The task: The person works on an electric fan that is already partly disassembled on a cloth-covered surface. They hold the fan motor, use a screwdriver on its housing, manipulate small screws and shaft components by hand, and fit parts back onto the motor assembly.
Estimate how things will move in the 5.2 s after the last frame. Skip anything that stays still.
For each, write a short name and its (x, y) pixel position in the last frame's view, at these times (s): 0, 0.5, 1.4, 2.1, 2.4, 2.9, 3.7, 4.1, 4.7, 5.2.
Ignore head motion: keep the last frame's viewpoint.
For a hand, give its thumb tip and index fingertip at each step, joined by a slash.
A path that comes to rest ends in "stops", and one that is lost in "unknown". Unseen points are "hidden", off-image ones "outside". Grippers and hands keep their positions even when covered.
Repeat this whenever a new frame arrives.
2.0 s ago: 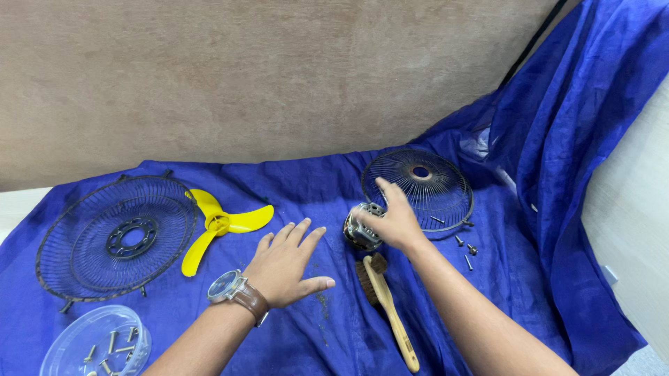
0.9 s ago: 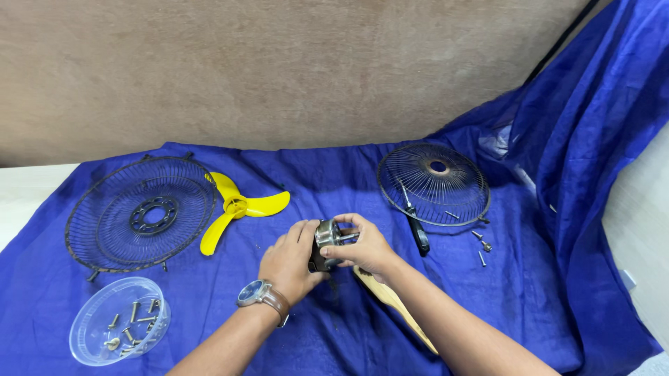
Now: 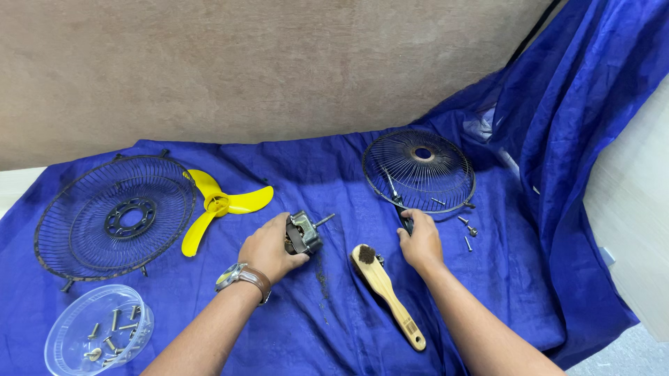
black-handled screwdriver: (400, 208) (402, 212) (408, 223) (401, 231) (428, 215) (356, 237) (337, 231) (323, 232) (332, 233) (337, 234)
left hand: (305, 258)/(288, 220) (306, 259)/(287, 212) (304, 259)/(287, 212) (306, 255)/(289, 223) (299, 260)/(286, 228) (291, 259)/(288, 224) (307, 251)/(278, 221) (299, 251)/(281, 216) (298, 259)/(284, 219) (300, 258)/(282, 214)
right hand: (397, 230)/(405, 212) (397, 230)/(417, 209) (402, 244)/(406, 234) (402, 245)/(394, 245) (437, 229)/(428, 228) (347, 269)/(358, 235) (336, 248)/(343, 247) (323, 246)/(322, 246) (327, 247)/(331, 253) (336, 255)/(334, 252)

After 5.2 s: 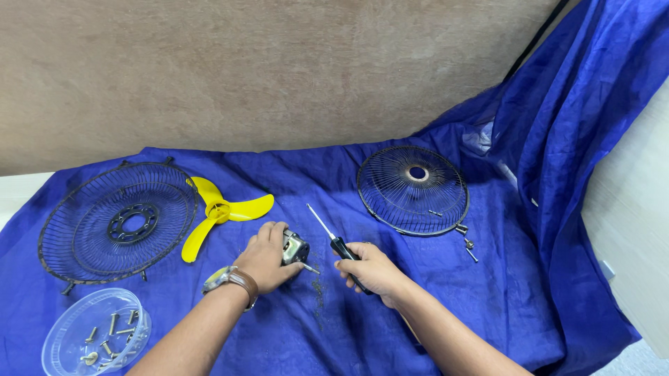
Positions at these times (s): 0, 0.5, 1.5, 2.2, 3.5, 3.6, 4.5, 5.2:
black-handled screwdriver: (337, 243) (336, 260) stops
right hand: (336, 264)/(334, 262) (346, 265)/(338, 261) (352, 280)/(345, 253) (353, 266)/(344, 261) (349, 263)/(356, 270) (347, 267)/(358, 266) (345, 267)/(354, 268) (340, 268)/(354, 260)

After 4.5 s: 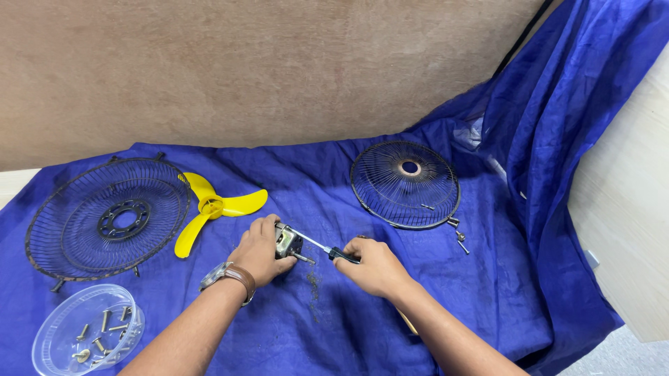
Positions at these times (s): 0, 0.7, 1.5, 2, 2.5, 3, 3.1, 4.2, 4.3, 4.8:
metal fan motor: (287, 243) (288, 242) (288, 241) (287, 243) (287, 242) (286, 243) (286, 243) (293, 250) (297, 253) (299, 256)
black-handled screwdriver: (332, 252) (334, 253) (335, 252) (334, 250) (334, 250) (348, 243) (342, 242) (303, 223) stops
left hand: (292, 262)/(276, 217) (292, 261)/(276, 216) (294, 260)/(273, 215) (293, 261)/(271, 213) (293, 260)/(275, 216) (292, 261)/(273, 219) (293, 262)/(273, 219) (310, 261)/(280, 234) (310, 268)/(282, 234) (314, 272)/(284, 241)
right hand: (339, 262)/(348, 263) (334, 264)/(348, 255) (339, 259)/(344, 260) (337, 258)/(341, 256) (340, 265)/(345, 253) (352, 260)/(357, 242) (348, 258)/(353, 237) (300, 281)/(295, 233) (303, 276)/(296, 234) (299, 289)/(299, 234)

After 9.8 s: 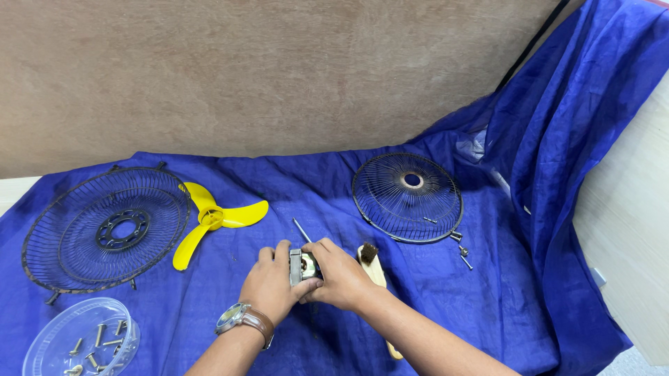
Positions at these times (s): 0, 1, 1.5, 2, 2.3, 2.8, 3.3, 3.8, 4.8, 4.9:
left hand: (318, 285)/(285, 245) (320, 284)/(285, 248) (319, 285)/(282, 240) (320, 286)/(285, 245) (313, 287)/(285, 246) (307, 267)/(282, 240) (293, 253)/(287, 253) (285, 249)/(282, 250) (288, 252)/(281, 257) (288, 253)/(280, 258)

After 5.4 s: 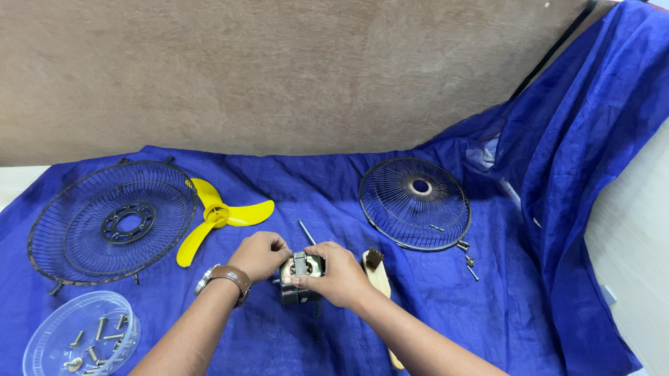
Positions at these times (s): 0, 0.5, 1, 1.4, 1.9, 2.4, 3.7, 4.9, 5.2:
long metal bolt: hidden hidden hidden hidden hidden (307, 255) (322, 250) (310, 227) (309, 225)
small metal nut: hidden hidden hidden hidden hidden hidden (286, 237) (303, 227) (304, 224)
left hand: (289, 252)/(284, 255) (288, 249)/(284, 251) (292, 255)/(289, 255) (289, 256)/(287, 256) (288, 255)/(285, 260) (289, 254)/(284, 258) (288, 236)/(285, 237) (296, 227)/(300, 225) (300, 225)/(302, 222)
right hand: (295, 283)/(308, 253) (296, 284)/(307, 255) (295, 284)/(307, 256) (296, 285)/(307, 256) (296, 284)/(308, 254) (307, 254)/(305, 253) (330, 242)/(329, 245) (314, 228)/(312, 223) (317, 223)/(318, 226)

